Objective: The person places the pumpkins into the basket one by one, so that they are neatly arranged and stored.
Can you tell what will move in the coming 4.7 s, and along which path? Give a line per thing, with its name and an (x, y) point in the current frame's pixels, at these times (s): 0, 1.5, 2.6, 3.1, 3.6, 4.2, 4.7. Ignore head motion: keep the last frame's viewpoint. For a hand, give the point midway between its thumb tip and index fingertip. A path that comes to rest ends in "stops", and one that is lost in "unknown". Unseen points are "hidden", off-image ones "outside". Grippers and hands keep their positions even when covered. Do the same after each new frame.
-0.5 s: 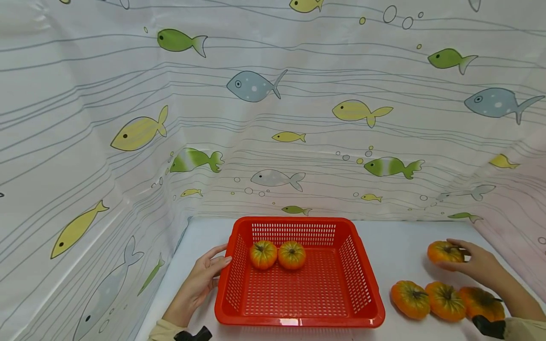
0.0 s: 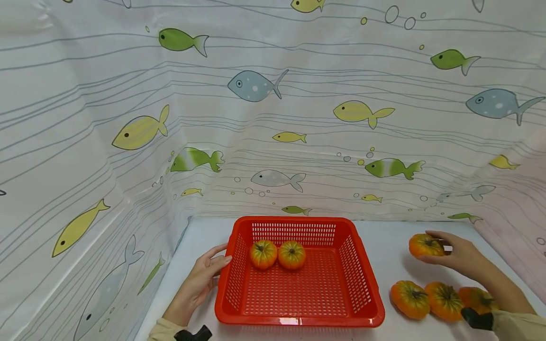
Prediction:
small orange pumpkin: (427, 247) (379, 238) (351, 238) (338, 240) (328, 243) (320, 250) (320, 253)
right hand: (421, 246) (371, 239) (342, 240) (329, 244) (320, 245) (313, 251) (311, 257)

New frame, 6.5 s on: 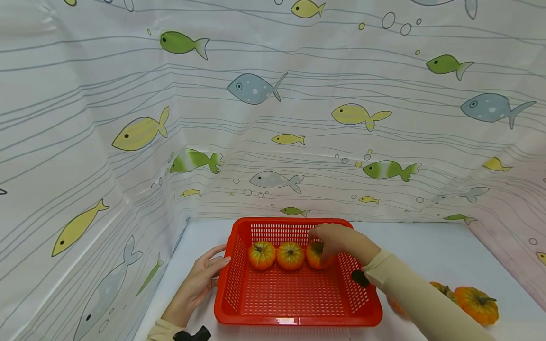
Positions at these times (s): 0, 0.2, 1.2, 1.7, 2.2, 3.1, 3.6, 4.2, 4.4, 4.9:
small orange pumpkin: (398, 305) (398, 305) (398, 305) (398, 305) (398, 305) (398, 305) (398, 305) (408, 298) stops
right hand: (310, 254) (310, 252) (327, 241) (341, 242) (357, 246) (383, 277) (391, 291) (394, 299) stops

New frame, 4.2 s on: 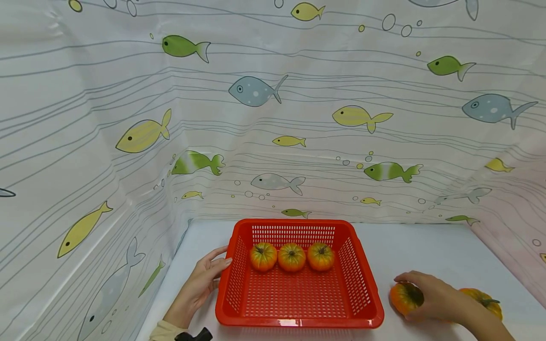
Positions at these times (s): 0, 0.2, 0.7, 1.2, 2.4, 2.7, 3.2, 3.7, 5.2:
small orange pumpkin: (408, 299) (408, 300) (407, 298) (405, 288) (399, 266) (397, 262) (386, 257) (370, 255) (316, 266)
right hand: (396, 301) (396, 301) (396, 300) (393, 290) (386, 267) (385, 263) (374, 260) (359, 258) (306, 269)

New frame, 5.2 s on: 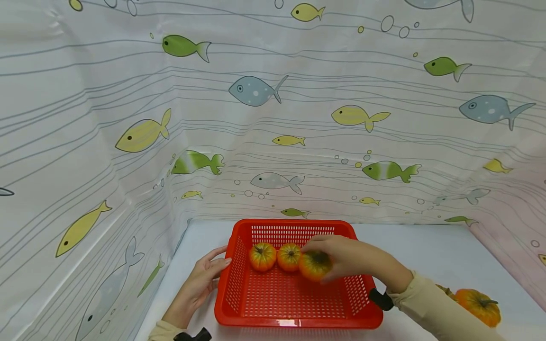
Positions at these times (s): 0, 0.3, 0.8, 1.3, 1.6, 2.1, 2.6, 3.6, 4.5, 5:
small orange pumpkin: (316, 265) (305, 268) (289, 276) (274, 283) (267, 288) stops
right hand: (305, 269) (295, 270) (278, 280) (265, 287) (258, 291) (253, 296) (252, 297) (257, 280) (288, 252) (312, 248)

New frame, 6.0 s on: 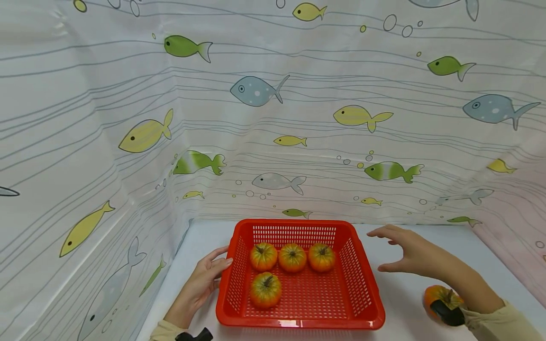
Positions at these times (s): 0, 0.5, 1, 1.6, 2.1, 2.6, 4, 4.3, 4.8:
small orange pumpkin: (444, 303) (444, 303) (444, 303) (441, 302) (441, 300) (439, 298) (417, 273) (410, 269) (396, 261)
right hand: (368, 254) (395, 270) (419, 289) (424, 297) (428, 298) (426, 297) (402, 273) (395, 269) (382, 264)

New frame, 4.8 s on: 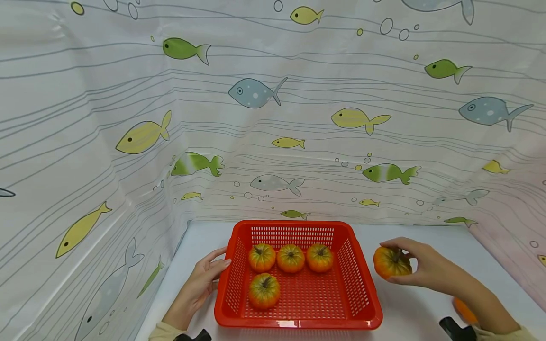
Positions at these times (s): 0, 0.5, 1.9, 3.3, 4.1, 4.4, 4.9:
small orange pumpkin: (392, 261) (371, 258) (320, 270) (292, 290) stops
right hand: (379, 264) (359, 262) (308, 277) (281, 296) (278, 297) (278, 296) (280, 292)

